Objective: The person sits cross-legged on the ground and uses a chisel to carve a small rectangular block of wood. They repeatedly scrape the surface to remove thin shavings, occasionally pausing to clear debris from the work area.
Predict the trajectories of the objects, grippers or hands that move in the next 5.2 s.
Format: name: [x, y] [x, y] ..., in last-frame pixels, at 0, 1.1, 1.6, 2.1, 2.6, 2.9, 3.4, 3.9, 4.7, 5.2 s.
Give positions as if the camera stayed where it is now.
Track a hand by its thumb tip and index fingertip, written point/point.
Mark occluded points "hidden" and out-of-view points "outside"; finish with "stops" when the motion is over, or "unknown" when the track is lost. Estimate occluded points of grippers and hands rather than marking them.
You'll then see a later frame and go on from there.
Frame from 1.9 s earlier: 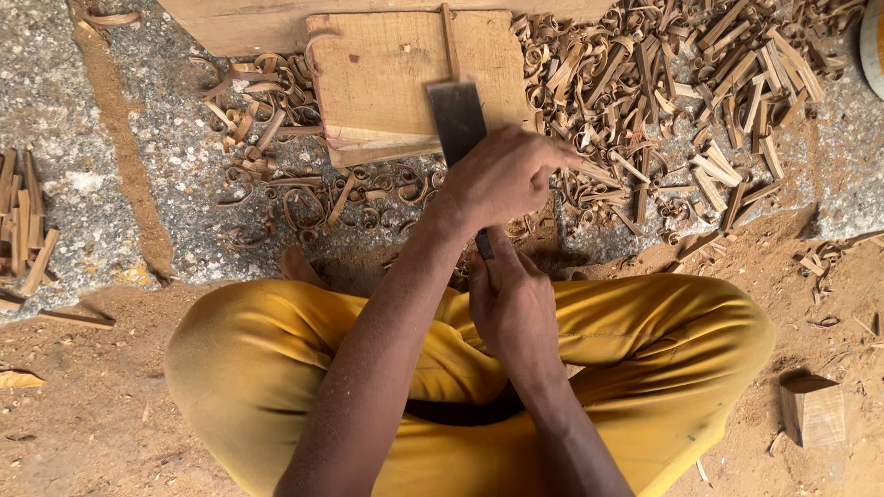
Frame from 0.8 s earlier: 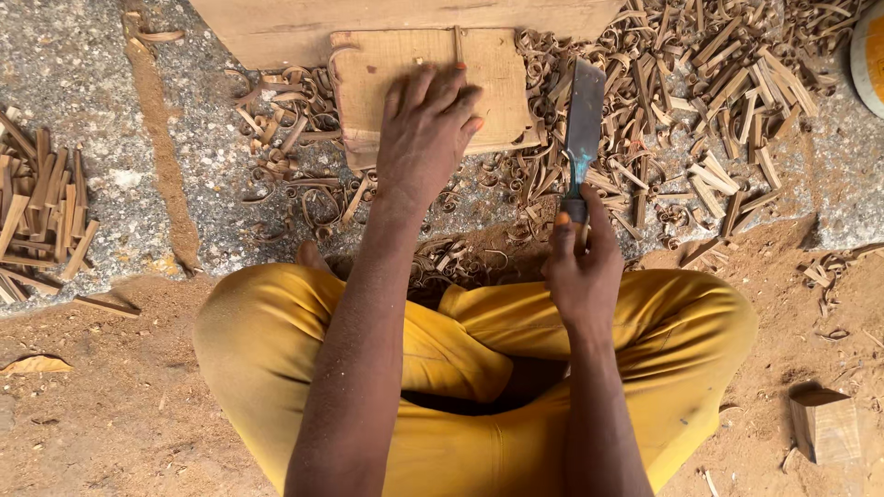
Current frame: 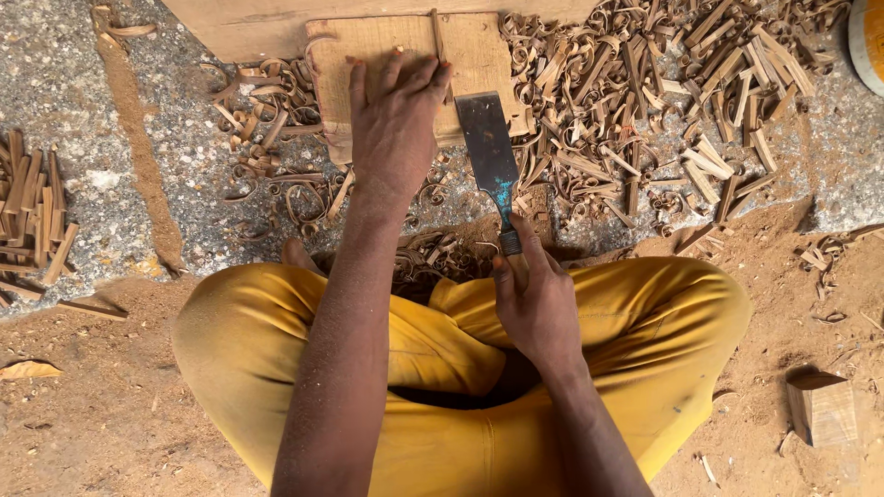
wide flat chisel: [501, 196] [484, 202] [480, 202] [480, 201] [481, 202] [488, 198] [488, 194] [473, 194] [456, 112] [522, 187]
left hand: [427, 108]/[445, 68] [427, 115]/[442, 62] [427, 112]/[441, 62] [428, 113]/[440, 62] [428, 112]/[440, 62] [431, 118]/[439, 62] [429, 106]/[442, 58] [527, 171]/[568, 160] [479, 60]/[507, 34] [421, 88]/[443, 42]
right hand: [496, 260]/[516, 213] [483, 272]/[503, 224] [478, 273]/[497, 224] [478, 271]/[495, 223] [479, 271]/[496, 224] [491, 262]/[505, 220] [490, 256]/[502, 212] [474, 256]/[489, 214] [454, 169]/[475, 131] [519, 244]/[537, 208]

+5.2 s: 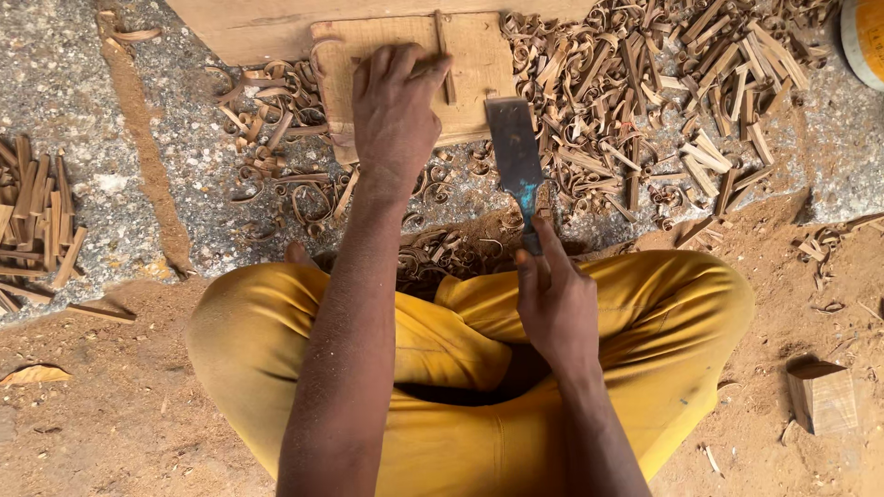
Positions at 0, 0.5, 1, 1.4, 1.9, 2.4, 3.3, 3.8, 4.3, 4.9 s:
wide flat chisel: [525, 197] [500, 217] [482, 203] [482, 201] [483, 201] [483, 200] [483, 200] [495, 192] [495, 187] [468, 182]
thin wooden stick: [445, 58] [442, 55] [441, 50] [442, 48] [443, 45] [444, 44] [444, 46] [441, 42] [454, 36] outside
left hand: [422, 102]/[442, 56] [426, 103]/[438, 55] [431, 102]/[439, 56] [431, 109]/[439, 58] [430, 107]/[439, 60] [432, 105]/[439, 58] [432, 105]/[438, 57] [433, 102]/[437, 54] [431, 81]/[439, 51] [537, 147]/[577, 148]
right hand: [524, 253]/[541, 217] [503, 281]/[517, 239] [487, 267]/[500, 224] [487, 264]/[500, 222] [486, 264]/[499, 220] [486, 264]/[498, 220] [484, 261]/[497, 220] [507, 249]/[515, 215] [506, 245]/[511, 209] [474, 233]/[484, 197]

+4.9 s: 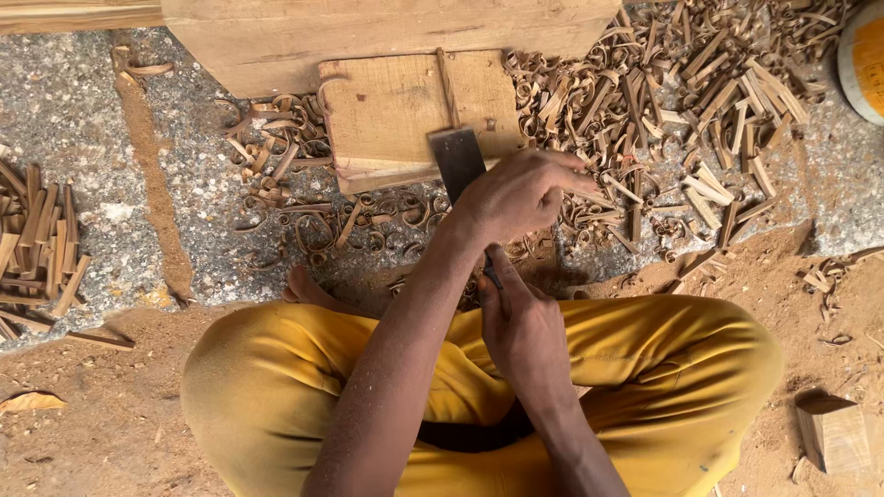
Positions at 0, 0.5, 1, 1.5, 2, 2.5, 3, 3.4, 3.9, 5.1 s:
wide flat chisel: [478, 225] [468, 161] [460, 122] [518, 234] [495, 227] [472, 182] [543, 158] [511, 239] [485, 226] [465, 146]
thin wooden stick: [447, 88] [447, 88] [450, 86] [451, 84] [448, 83] [437, 69] [452, 93] [452, 96] [447, 86] hidden
left hand: [549, 189]/[590, 191] [536, 126]/[575, 120] [477, 68]/[515, 38] [410, 108]/[452, 73] [413, 111]/[446, 73] [439, 141]/[453, 131] [414, 140]/[432, 67] [410, 141]/[449, 87] [420, 130]/[442, 87] [427, 137]/[456, 87]
right hand: [483, 281]/[494, 243] [468, 225]/[474, 183] [471, 199]/[477, 162] [520, 297]/[531, 259] [497, 283]/[505, 244] [473, 235]/[478, 196] [528, 224]/[537, 191] [515, 296]/[524, 257] [485, 287]/[495, 244] [464, 201]/[472, 164]

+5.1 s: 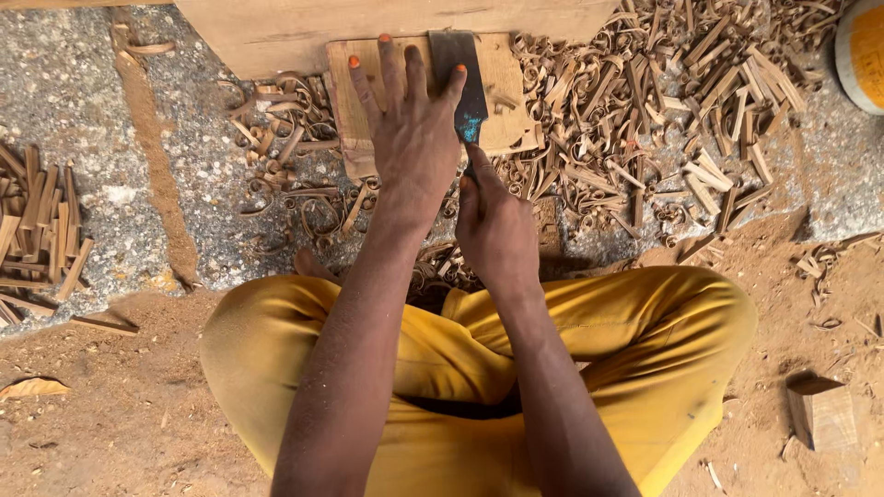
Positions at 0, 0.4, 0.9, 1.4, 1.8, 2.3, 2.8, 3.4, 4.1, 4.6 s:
wide flat chisel: [468, 128] [541, 176] [518, 217] [508, 216] [498, 208] [472, 174] [474, 128] [506, 219] [481, 162] [521, 131]
thin wooden stick: hidden [455, 78] [450, 76] [452, 72] [456, 76] [442, 55] [448, 63] [454, 71] [452, 46] [459, 71]
left hand: [430, 121]/[459, 71] [447, 133]/[454, 81] [455, 127]/[453, 86] [448, 107]/[451, 69] [421, 107]/[452, 71] [466, 147]/[468, 113] [444, 118]/[456, 62] [433, 102]/[458, 74] [478, 136]/[478, 114] [453, 92]/[464, 56]
right hand: [469, 182]/[477, 145] [538, 236]/[550, 205] [519, 273]/[528, 237] [511, 274]/[519, 237] [499, 265]/[507, 226] [474, 226]/[483, 187] [483, 186]/[491, 151] [508, 275]/[518, 238] [482, 222]/[494, 186] [520, 189]/[526, 158]

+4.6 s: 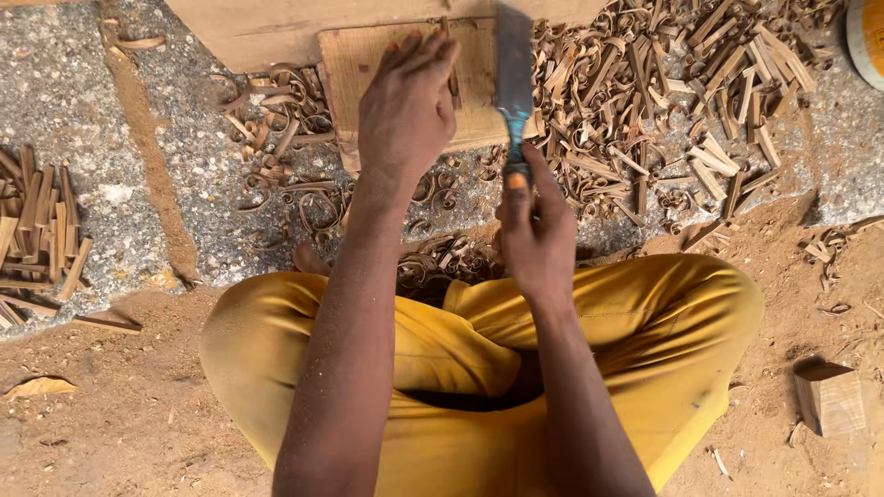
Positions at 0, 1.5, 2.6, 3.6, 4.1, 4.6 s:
wide flat chisel: [515, 124] [528, 178] [507, 212] [460, 131] [525, 132] [510, 206]
left hand: [446, 85]/[457, 48] [451, 111]/[453, 60] [417, 106]/[456, 74] [454, 108]/[453, 79] [420, 88]/[435, 24] [438, 96]/[456, 63]
right hand: [514, 184]/[521, 152] [525, 232]/[545, 197] [510, 270]/[528, 228] [470, 191]/[476, 144] [517, 199]/[529, 161] [510, 265]/[520, 225]

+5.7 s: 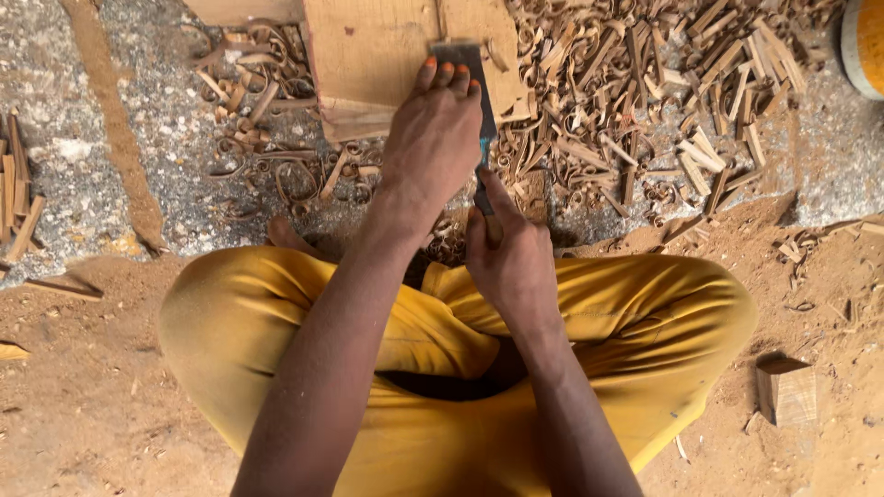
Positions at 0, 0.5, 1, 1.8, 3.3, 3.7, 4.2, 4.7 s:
wide flat chisel: [478, 145] [464, 103] [533, 144] [459, 111] [527, 201] [516, 204] [517, 199] [568, 194]
thin wooden stick: [442, 21] [442, 21] [442, 21] hidden [442, 37] [439, 40] [421, 58] [466, 157]
left hand: [455, 117]/[464, 88] [451, 76]/[462, 22] [400, 95]/[412, 37] [448, 79]/[450, 52] [449, 29]/outside [448, 31]/outside [443, 54]/outside [493, 148]/[501, 104]
right hand: [478, 219]/[488, 171] [463, 165]/[473, 112] [519, 208]/[535, 166] [460, 168]/[474, 119] [524, 263]/[533, 224] [516, 263]/[529, 225] [516, 260]/[529, 223] [559, 249]/[567, 211]

